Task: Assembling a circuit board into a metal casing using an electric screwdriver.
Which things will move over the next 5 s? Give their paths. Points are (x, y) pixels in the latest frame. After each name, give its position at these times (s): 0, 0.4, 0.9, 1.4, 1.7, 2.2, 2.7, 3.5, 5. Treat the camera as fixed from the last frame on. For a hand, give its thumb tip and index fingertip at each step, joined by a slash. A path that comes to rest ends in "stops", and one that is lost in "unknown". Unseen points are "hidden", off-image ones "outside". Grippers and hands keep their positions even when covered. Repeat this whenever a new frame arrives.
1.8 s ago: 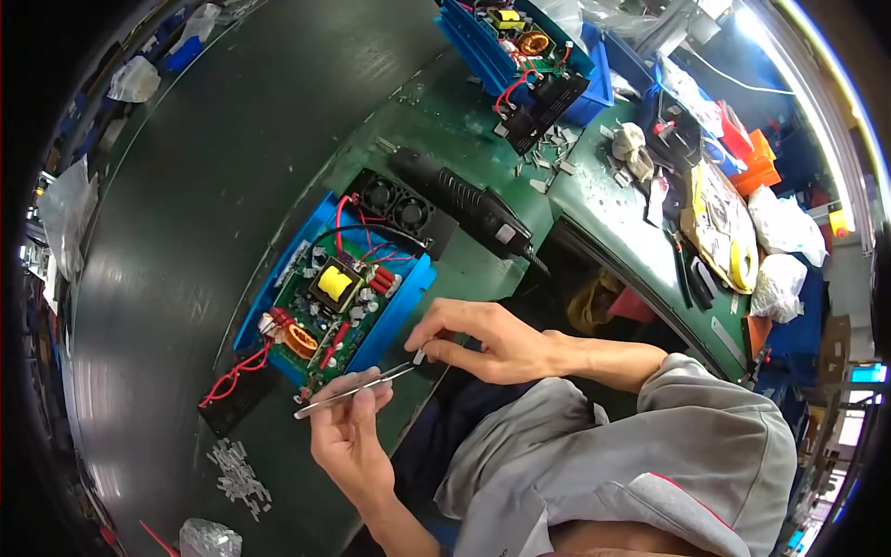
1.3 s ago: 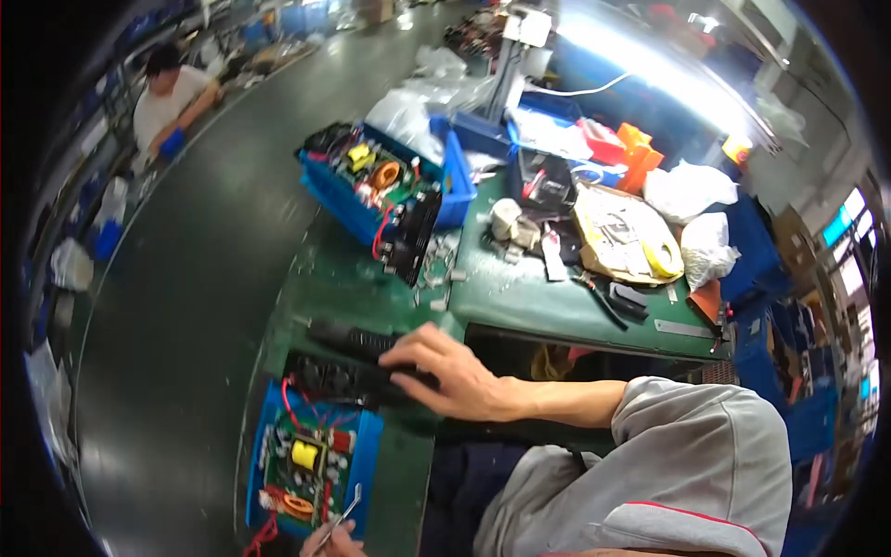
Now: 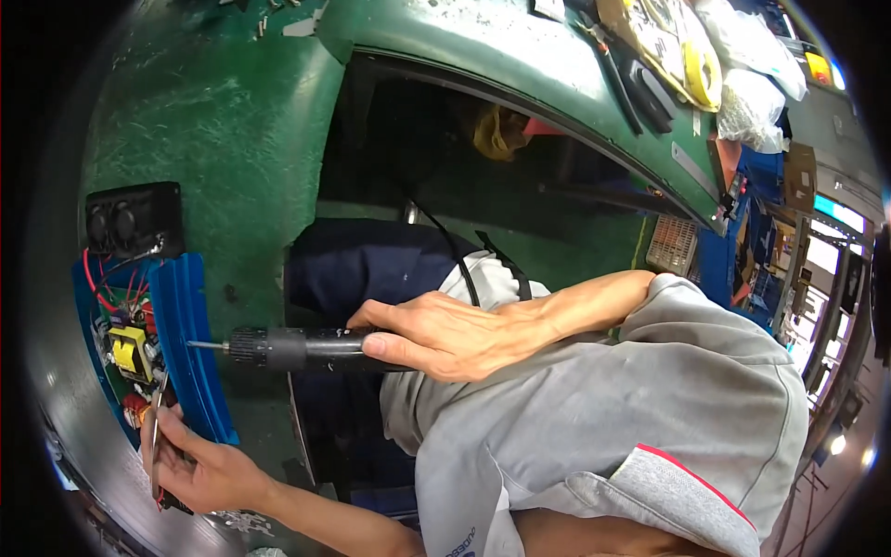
black electric screwdriver: (334, 350) (324, 352) (323, 350) (319, 349) (312, 348) (371, 344) (387, 338) (374, 342) (375, 330)
metal tweezers: (154, 439) (151, 446) (156, 454) (155, 447) (151, 448) (212, 439) (218, 431) (217, 439) (269, 397)
left hand: (154, 417)/(147, 414) (151, 417)/(144, 422) (155, 423)/(147, 422) (157, 413)/(155, 423) (154, 414)/(149, 422) (203, 415)/(190, 418) (207, 407)/(194, 407) (209, 410)/(193, 415) (221, 367)/(196, 350)
right hand: (365, 347)/(354, 333) (350, 339)/(358, 350) (362, 331)/(363, 341) (355, 333)/(360, 346) (347, 325)/(350, 344) (399, 312)/(408, 351) (399, 288)/(405, 363) (413, 353)/(414, 359) (404, 312)/(402, 335)

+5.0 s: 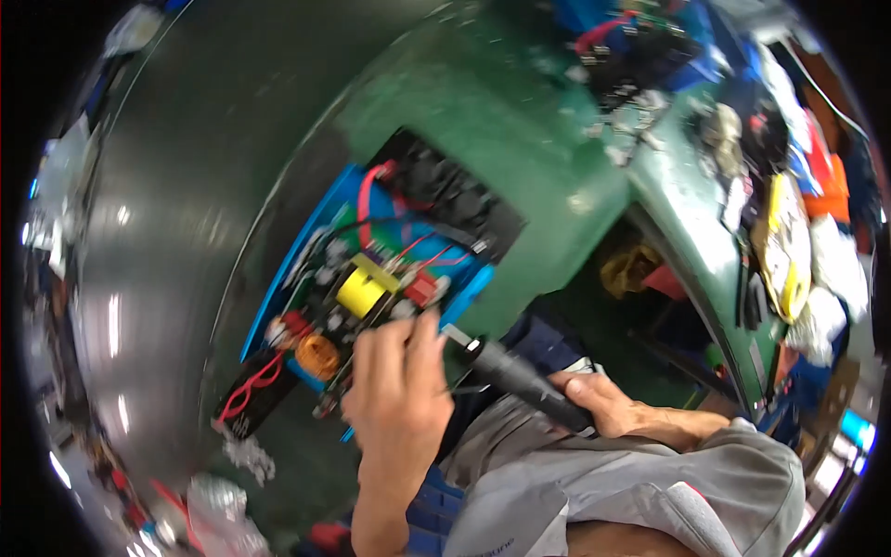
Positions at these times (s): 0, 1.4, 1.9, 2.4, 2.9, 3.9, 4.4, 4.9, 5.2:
black electric screwdriver: (526, 383) (517, 364) (475, 415) (470, 414) (471, 417) (488, 425) (492, 418) (499, 404) (543, 378)
metal tweezers: (464, 390) (302, 456) stops
left hand: (430, 343)/(426, 317) (252, 488)/(247, 485) (268, 403)/(259, 383) (307, 386)/(304, 369) (309, 371)/(312, 360) (342, 390)/(351, 373) (372, 405)/(358, 379) (374, 398)/(364, 375) (269, 465)/(250, 454)
right hand: (566, 382)/(533, 396) (558, 382)/(527, 369) (507, 423)/(487, 404) (502, 421)/(482, 409) (504, 424)/(484, 409) (517, 398)/(480, 445) (527, 404)/(491, 434) (528, 391)/(496, 441) (574, 382)/(547, 392)

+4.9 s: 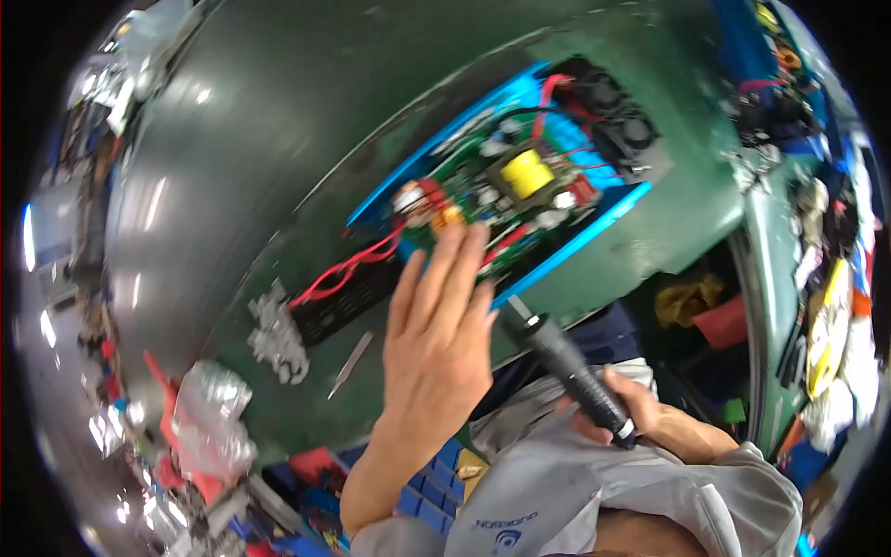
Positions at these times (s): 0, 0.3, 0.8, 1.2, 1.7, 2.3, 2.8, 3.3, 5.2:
black electric screwdriver: (574, 369) (615, 358) (587, 348) (569, 357) (565, 353) (575, 367) (572, 371) (608, 353) (592, 342)
left hand: (480, 316)/(481, 289) (319, 363)/(301, 344) (271, 380)/(267, 374) (369, 273)/(366, 250) (459, 249)/(466, 240) (466, 286)/(483, 266) (497, 309)/(491, 279) (382, 321)/(362, 293) (473, 226)/(480, 217)
right hand: (608, 361)/(553, 407) (647, 366)/(609, 375) (619, 366)/(591, 352) (603, 371)/(574, 359) (603, 363)/(564, 361) (611, 351)/(586, 406) (609, 367)/(564, 392) (649, 357)/(607, 375) (629, 360)/(594, 351)

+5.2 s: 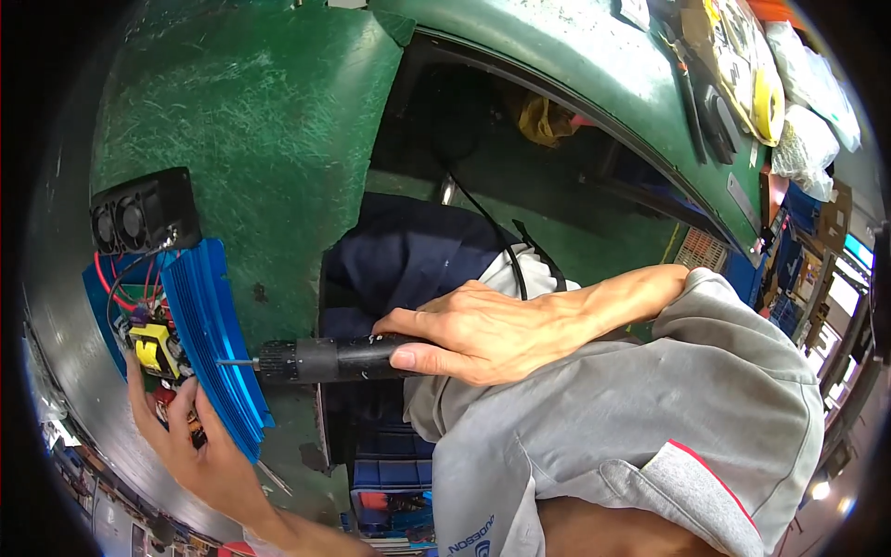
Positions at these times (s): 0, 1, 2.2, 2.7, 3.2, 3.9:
black electric screwdriver: (355, 359) (353, 359) (404, 338) (402, 344) (393, 339) (384, 334)
left hand: (183, 393)/(181, 379) (188, 394)/(191, 380) (245, 401)/(220, 377) (239, 383)/(212, 367) (233, 380)/(213, 375) (219, 375)/(213, 362)
right hand: (398, 360)/(391, 337) (399, 361)/(387, 334) (418, 297)/(418, 360) (435, 368)/(426, 356) (426, 378)/(414, 352) (424, 349)/(403, 322)

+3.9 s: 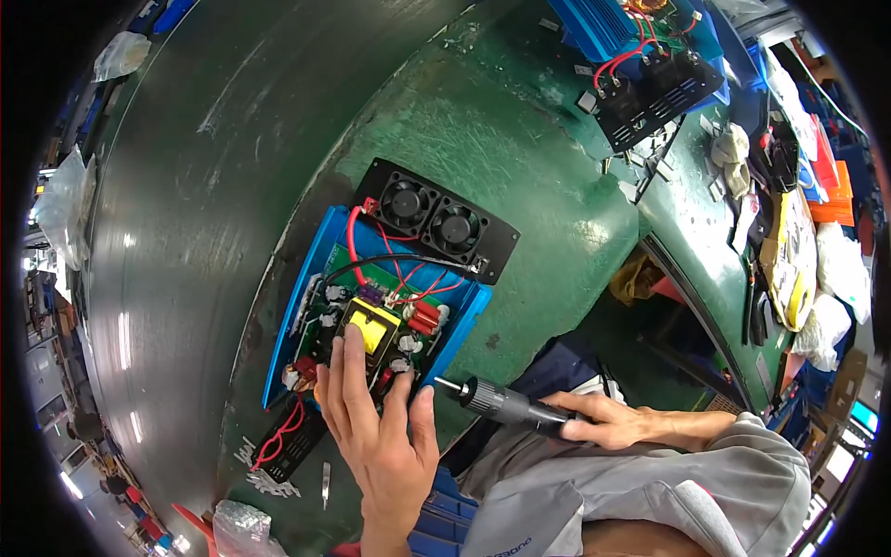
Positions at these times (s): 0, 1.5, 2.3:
left hand: (415, 393)/(394, 378) (395, 395)/(387, 389) (424, 406)/(396, 389)
right hand: (561, 427)/(532, 407) (562, 450)/(536, 446) (564, 382)/(524, 445)

